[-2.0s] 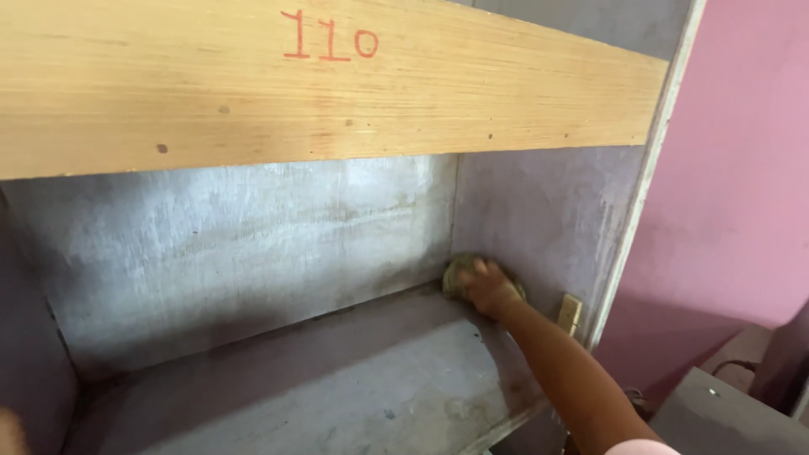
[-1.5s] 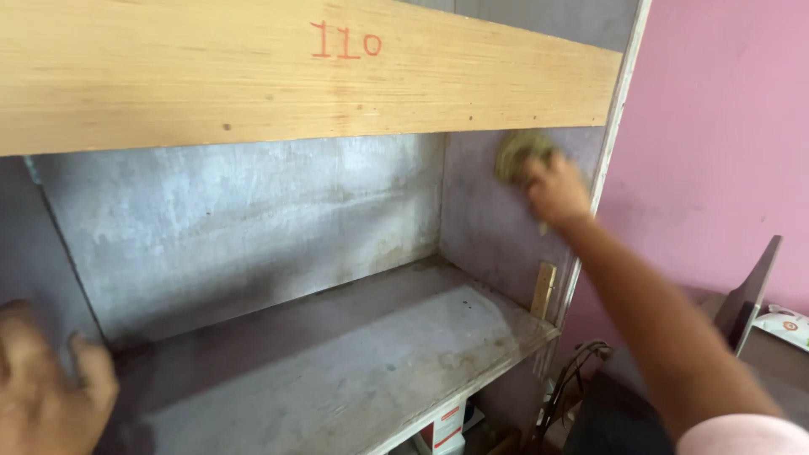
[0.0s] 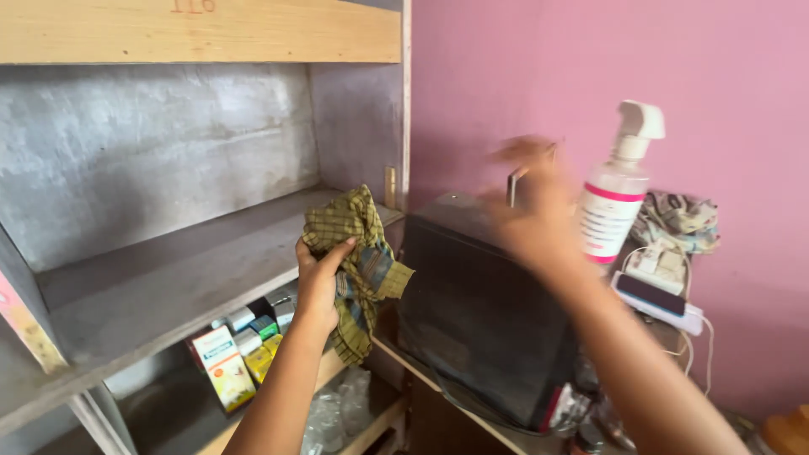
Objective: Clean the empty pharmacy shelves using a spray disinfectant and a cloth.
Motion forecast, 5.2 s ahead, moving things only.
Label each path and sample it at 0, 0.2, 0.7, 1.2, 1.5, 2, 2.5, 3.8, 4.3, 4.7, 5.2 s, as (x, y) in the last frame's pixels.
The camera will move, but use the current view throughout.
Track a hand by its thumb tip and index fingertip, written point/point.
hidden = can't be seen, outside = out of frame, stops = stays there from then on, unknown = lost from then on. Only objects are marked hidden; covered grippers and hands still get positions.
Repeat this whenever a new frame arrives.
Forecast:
green checked cloth: (355, 257) (360, 271) (209, 385) outside outside (2, 424) (283, 261) (272, 222) stops
clear spray bottle with pink and white label: (613, 209) (613, 209) (497, 190) (26, 436) outside (32, 393) (215, 314) outside outside outside outside
left hand: (352, 242)/(317, 228) (376, 259)/(338, 245) (199, 412)/(129, 405) outside outside outside (219, 263)/(188, 219) outside outside outside outside
right hand: (489, 193)/(502, 159) (615, 137)/(668, 113) (449, 147)/(461, 130) (21, 327)/outside outside (17, 314)/(4, 302) (256, 266)/(247, 249) outside outside outside outside

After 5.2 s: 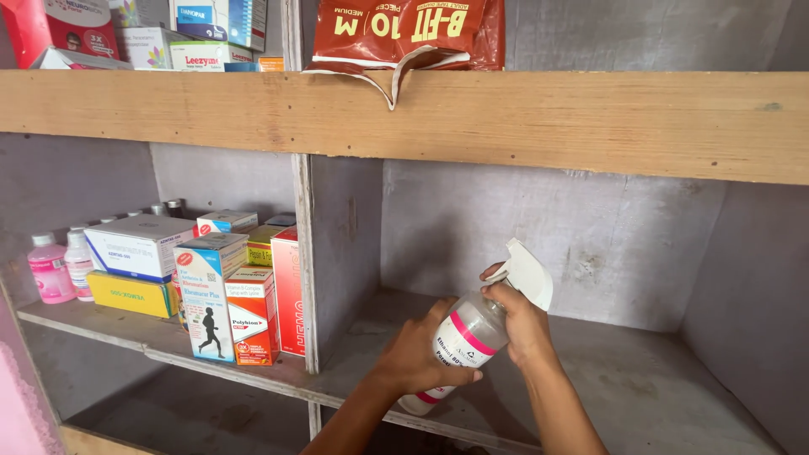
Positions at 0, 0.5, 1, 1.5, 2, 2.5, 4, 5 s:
clear spray bottle with pink and white label: (465, 341) (464, 361) (497, 436) outside outside outside outside (579, 401)
left hand: (474, 381)/(460, 308) (471, 406)/(461, 329) outside/(491, 386) outside/(478, 427) outside outside outside (573, 447)/(602, 368)
right hand: (489, 292)/(488, 283) (487, 311)/(488, 304) (529, 377)/(534, 371) (503, 403)/(509, 383) (520, 426)/(525, 384) (507, 426)/(502, 415) (507, 429)/(512, 420) (613, 349)/(621, 346)

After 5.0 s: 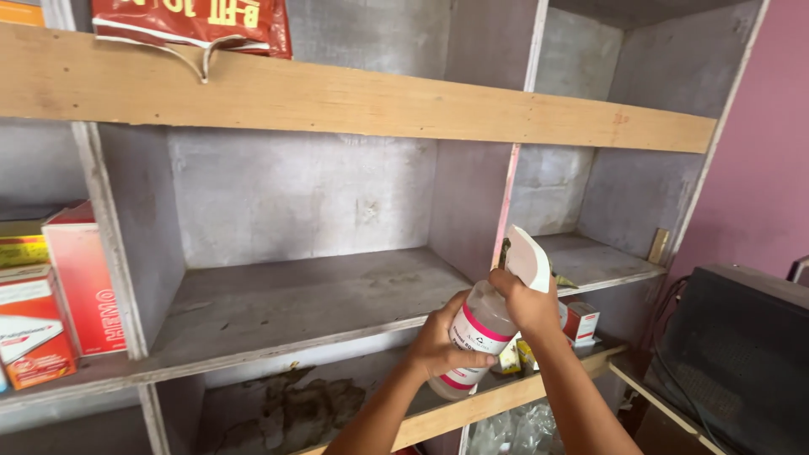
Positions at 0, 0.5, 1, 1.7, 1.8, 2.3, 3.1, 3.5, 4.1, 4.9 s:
green checked cloth: (560, 281) (560, 281) (560, 281) (560, 281) (560, 281) (560, 281) (560, 281) (560, 281) (477, 295) (397, 279)
clear spray bottle with pink and white label: (480, 329) (450, 381) (345, 436) (432, 432) (481, 428) (727, 371) outside outside hidden hidden
left hand: (490, 366)/(485, 296) (463, 412)/(447, 350) outside/(339, 399) outside/(427, 398) outside/(476, 397) (754, 397)/(717, 336) outside (808, 297)/(769, 271) (534, 313)/(513, 288) (338, 321)/(321, 283)
right hand: (496, 278)/(498, 275) (448, 321)/(448, 308) (326, 381)/(328, 368) (421, 386)/(417, 366) (471, 384)/(470, 356) (728, 428)/(728, 351) outside outside (587, 314)/(592, 280) (397, 292)/(408, 266)

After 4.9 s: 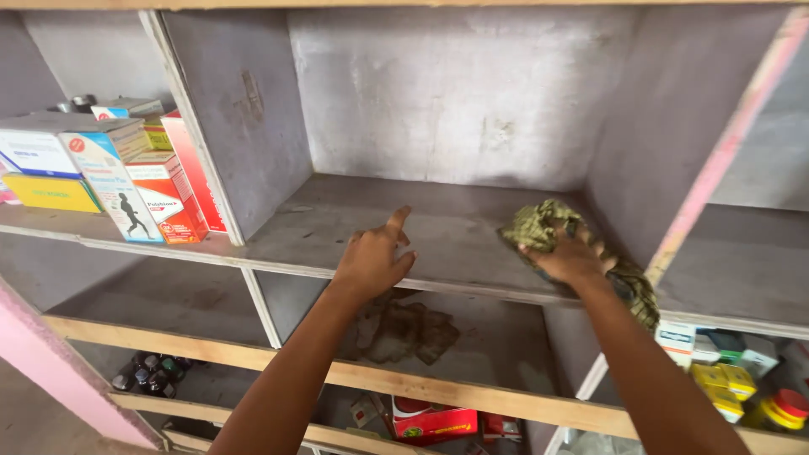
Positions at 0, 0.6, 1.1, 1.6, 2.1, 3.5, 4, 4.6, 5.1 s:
green checked cloth: (556, 233) (359, 199) (487, 180) (564, 226) (599, 239) (384, 67) (386, 185) (443, 108) (459, 102)
left hand: (413, 256)/(407, 209) (464, 144)/(471, 97) (440, 152)/(452, 111) (398, 160)/(411, 122) (395, 166)/(408, 132) (390, 126)/(405, 97) (384, 132)/(400, 105) (380, 116)/(386, 85) (397, 110)/(403, 86)
right hand: (521, 247)/(554, 219) (387, 199)/(394, 204) (419, 208)/(430, 210) (370, 231)/(384, 230) (562, 260)/(571, 254) (384, 83)/(391, 56) (377, 205)/(381, 171) (456, 127)/(446, 101) (446, 91)/(464, 75)

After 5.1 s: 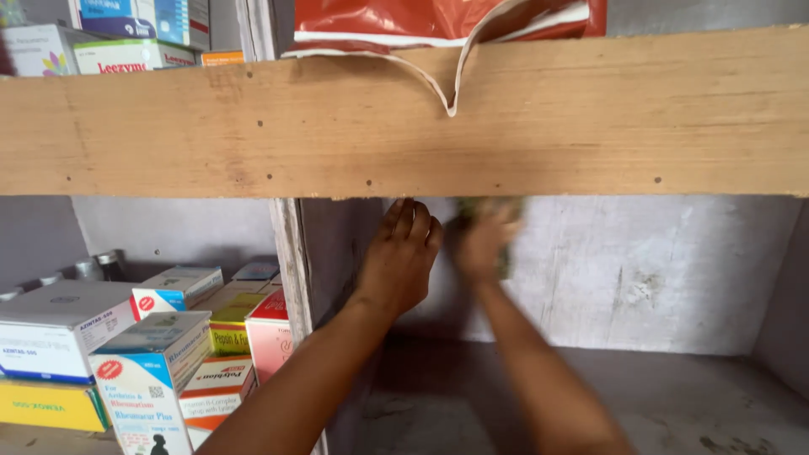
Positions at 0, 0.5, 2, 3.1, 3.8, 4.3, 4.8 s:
green checked cloth: (487, 225) (661, 236) (500, 328) outside outside outside outside
left hand: (421, 254)/(428, 217) (418, 260)/(429, 222) (420, 258)/(435, 221) (438, 259)/(460, 235) (426, 259)/(447, 247) (419, 270)/(436, 260) (410, 273)/(441, 245)
right hand: (473, 214)/(495, 192) (625, 266)/(643, 250) (486, 353)/(506, 316) outside outside outside outside

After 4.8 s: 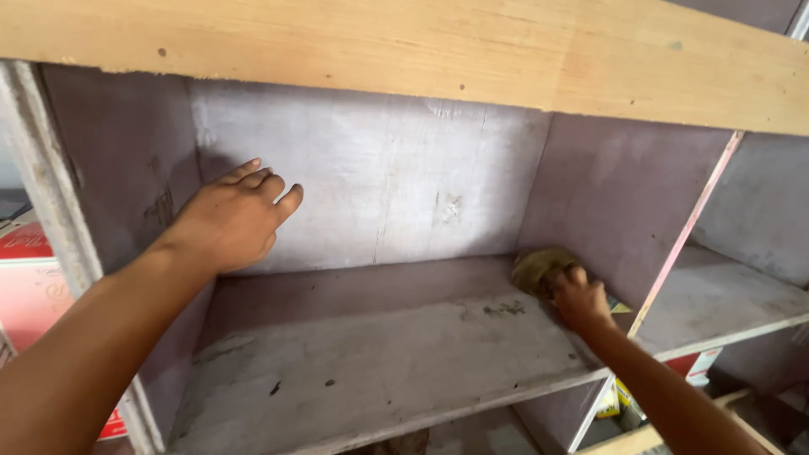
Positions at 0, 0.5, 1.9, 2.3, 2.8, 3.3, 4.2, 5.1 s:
green checked cloth: (544, 273) (613, 234) (512, 249) (498, 229) (296, 327) (652, 298) outside outside
left hand: (261, 218)/(290, 189) (262, 210)/(295, 188) (294, 283)/(309, 252) (265, 257)/(269, 238) (323, 264)/(329, 239) (396, 307)/(407, 281) outside outside
right hand: (568, 292)/(568, 281) (634, 273)/(640, 271) (533, 270)/(537, 266) (470, 241)/(470, 235) (336, 334)/(318, 328) (673, 343)/(676, 345) outside outside

